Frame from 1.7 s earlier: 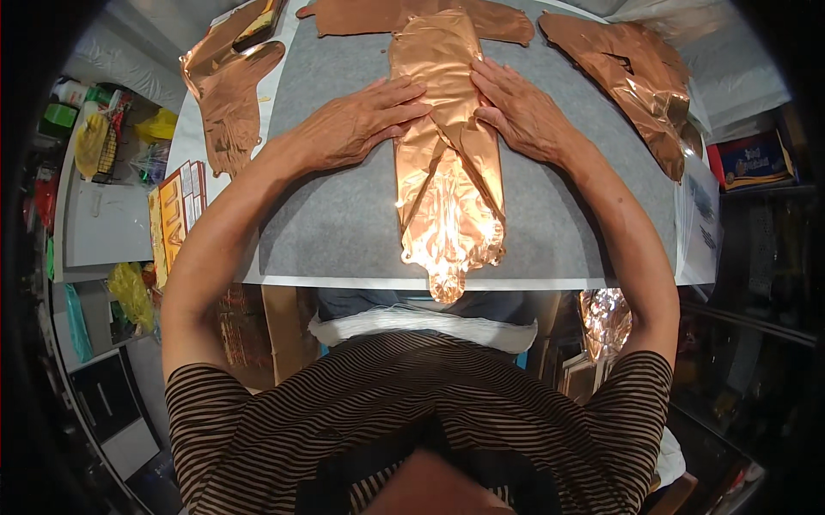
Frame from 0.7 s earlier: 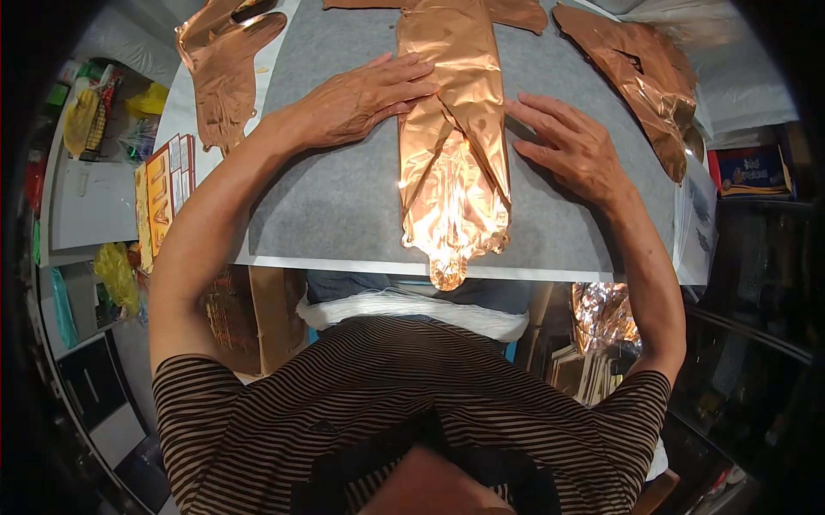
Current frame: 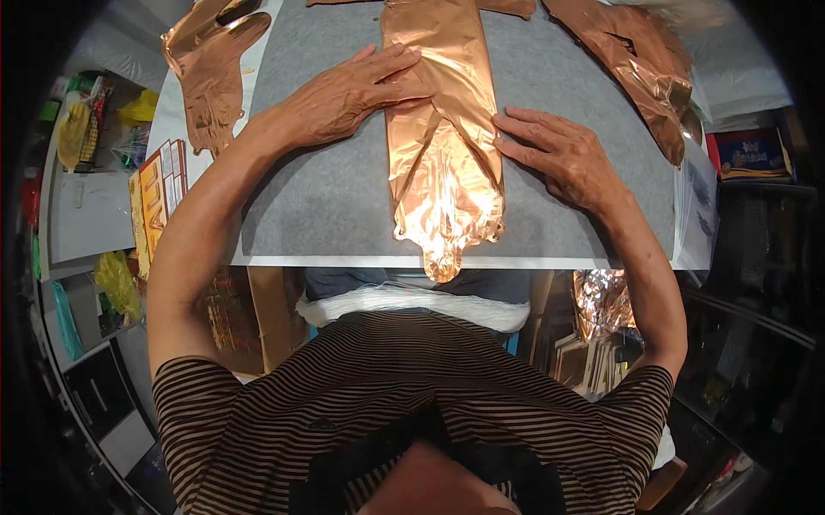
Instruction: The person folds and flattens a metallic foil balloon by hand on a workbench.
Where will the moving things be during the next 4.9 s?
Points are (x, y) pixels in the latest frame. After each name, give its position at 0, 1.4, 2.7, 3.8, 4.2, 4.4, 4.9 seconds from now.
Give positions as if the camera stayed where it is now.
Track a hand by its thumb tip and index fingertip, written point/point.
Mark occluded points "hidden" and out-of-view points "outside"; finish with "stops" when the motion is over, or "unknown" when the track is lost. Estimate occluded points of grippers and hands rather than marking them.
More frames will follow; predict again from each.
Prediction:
copper foil letter balloon: (441, 118) (448, 122) (436, 36) (444, 28) (442, 32) (440, 35) (442, 40)
left hand: (378, 94)/(427, 86) (377, 98)/(433, 90) (397, 78)/(375, 50) (396, 81)/(389, 70) (394, 85)/(393, 79) (389, 69)/(388, 64) (456, 47)/outside
right hand: (536, 155)/(500, 140) (485, 107)/(477, 89) (472, 50)/(474, 66) (488, 50)/(493, 66) (486, 51)/(496, 67) (482, 50)/(494, 67) (476, 51)/(489, 70)

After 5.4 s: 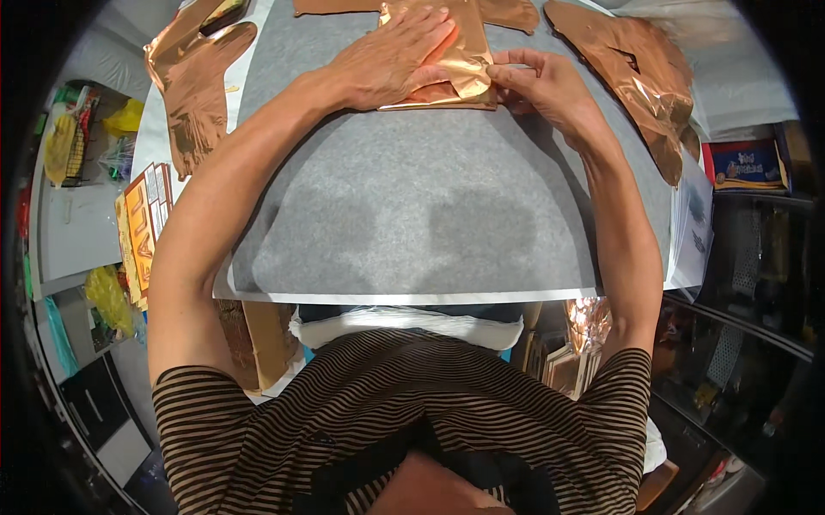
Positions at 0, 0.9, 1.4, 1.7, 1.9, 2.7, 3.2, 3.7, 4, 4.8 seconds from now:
left hand: (450, 77)/(445, 27) (439, 79)/(452, 29) (440, 83)/(454, 24) (438, 84)/(456, 31) (440, 85)/(462, 35) (438, 82)/(462, 37) (446, 90)/(460, 30) (447, 89)/(457, 31) (450, 91)/(458, 34) (445, 86)/(464, 43)
right hand: (487, 71)/(487, 80) (485, 102)/(507, 75) (530, 85)/(493, 53) (521, 86)/(477, 52) (517, 86)/(475, 53) (518, 88)/(465, 66) (516, 65)/(471, 29) (509, 64)/(461, 33) (512, 64)/(463, 31) (499, 122)/(489, 91)

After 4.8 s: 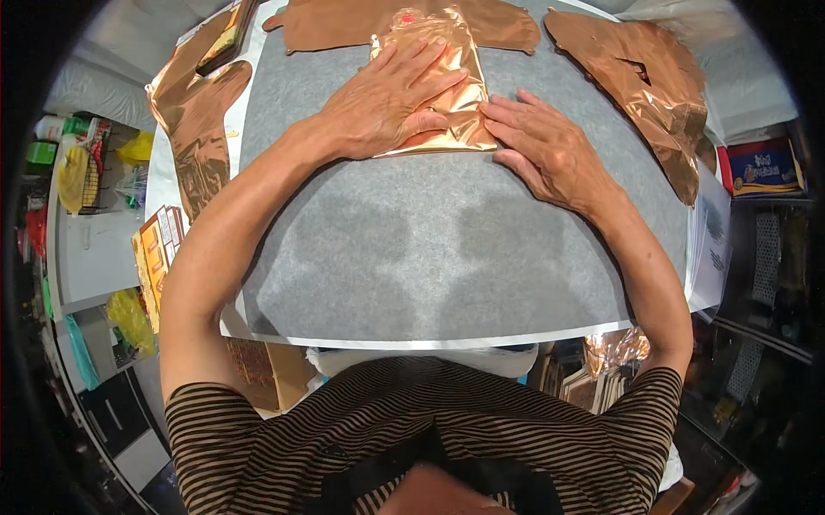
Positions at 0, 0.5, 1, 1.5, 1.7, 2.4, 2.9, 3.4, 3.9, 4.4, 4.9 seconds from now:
left hand: (443, 120)/(460, 71) (449, 122)/(471, 83) (446, 118)/(470, 81) (450, 137)/(467, 79) (450, 169)/(462, 89) (447, 177)/(470, 108) (450, 180)/(470, 106) (449, 179)/(474, 106) (448, 179)/(472, 108) (448, 179)/(474, 100) (448, 183)/(472, 98)
right hand: (501, 156)/(488, 123) (476, 207)/(462, 132) (463, 202)/(462, 121) (460, 199)/(460, 121) (459, 200)/(460, 120) (474, 93)/(489, 103) (466, 96)/(478, 100) (477, 135)/(469, 85) (488, 138)/(476, 84) (480, 147)/(466, 89) (479, 161)/(463, 101)

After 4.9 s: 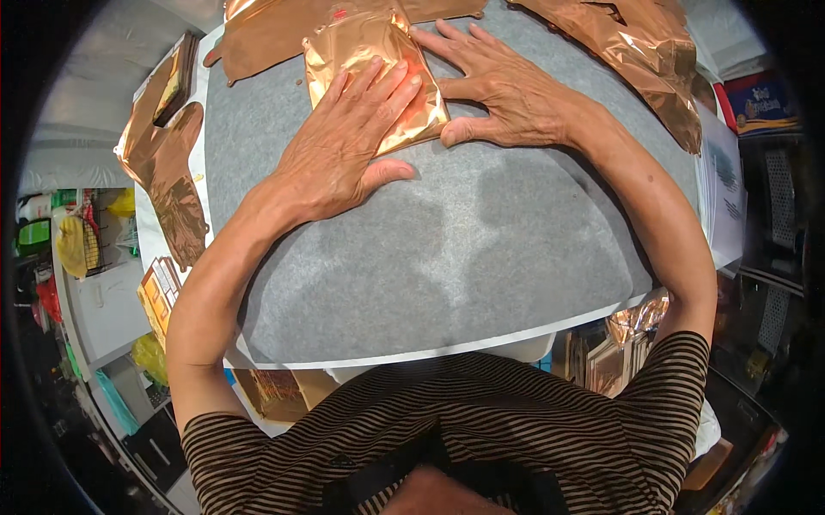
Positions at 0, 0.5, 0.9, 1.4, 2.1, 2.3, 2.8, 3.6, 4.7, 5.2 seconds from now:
copper foil letter balloon: (374, 75) (372, 78) (371, 81) (367, 84) (370, 81) (377, 79) (380, 68) (394, 268) (405, 289) (410, 289)
left hand: (414, 180)/(420, 82) (417, 174)/(420, 87) (419, 169)/(421, 87) (419, 170)/(430, 98) (425, 167)/(439, 99) (426, 168)/(440, 99) (353, 86)/(332, 27) (274, 258)/(274, 255) (355, 329)/(347, 334) (365, 324)/(345, 334)
right hand: (444, 149)/(415, 86) (469, 157)/(438, 95) (477, 162)/(452, 90) (458, 168)/(422, 88) (441, 15)/(447, 12) (415, 27)/(442, 38) (414, 23)/(437, 38) (505, 218)/(484, 208) (469, 306)/(487, 305) (473, 302)/(500, 304)

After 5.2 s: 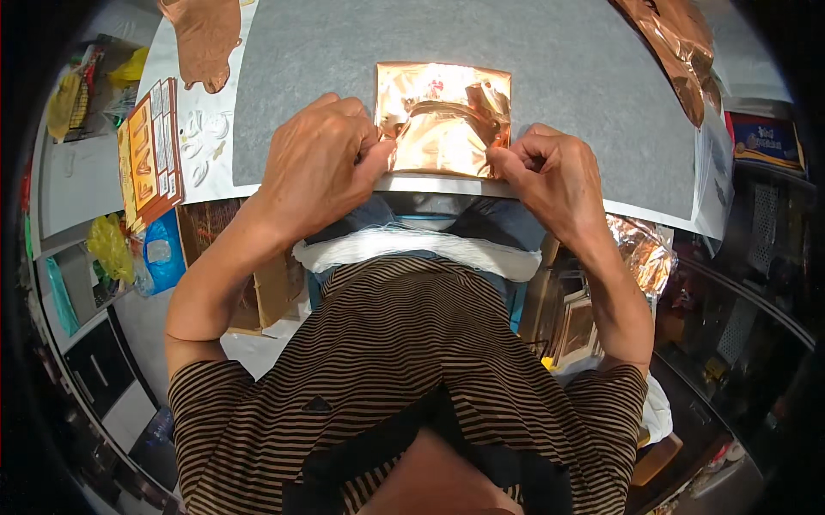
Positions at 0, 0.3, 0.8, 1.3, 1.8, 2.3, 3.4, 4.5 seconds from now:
copper foil letter balloon: (443, 120) (443, 118) (443, 117) (441, 121) (442, 122) (444, 121) (444, 117) (473, 156)
left hand: (385, 146)/(357, 156) (375, 138)/(341, 145) (446, 236)/(467, 140) (440, 234)/(475, 146) (433, 228)/(475, 142) (432, 224)/(478, 138) (437, 222)/(470, 135) (425, 117)/(423, 111)
right hand: (499, 154)/(521, 169) (498, 150)/(524, 165) (499, 150)/(523, 164) (499, 161)/(517, 167) (513, 162)/(541, 165) (480, 213)/(476, 167) (486, 176)/(473, 152) (516, 85)/(515, 83)

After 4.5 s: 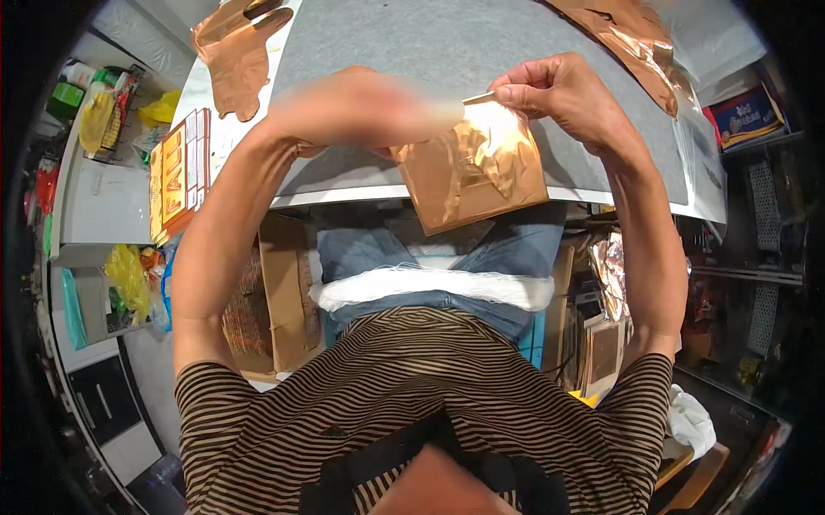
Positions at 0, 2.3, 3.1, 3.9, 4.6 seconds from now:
copper foil letter balloon: (469, 162) (498, 204) (464, 127) (547, 109) (506, 94)
FALL printed card with beige back: (177, 174) (177, 174) (186, 175) (284, 78) (431, 103)
left hand: (423, 127)/(423, 129) (477, 214)/(474, 205) (163, 188)/(154, 191) (194, 85)/(199, 73) (391, 72)/(372, 53)
right hand: (495, 95)/(496, 98) (506, 204)/(504, 171) (477, 125)/(471, 99) (559, 111)/(551, 92) (513, 90)/(509, 87)

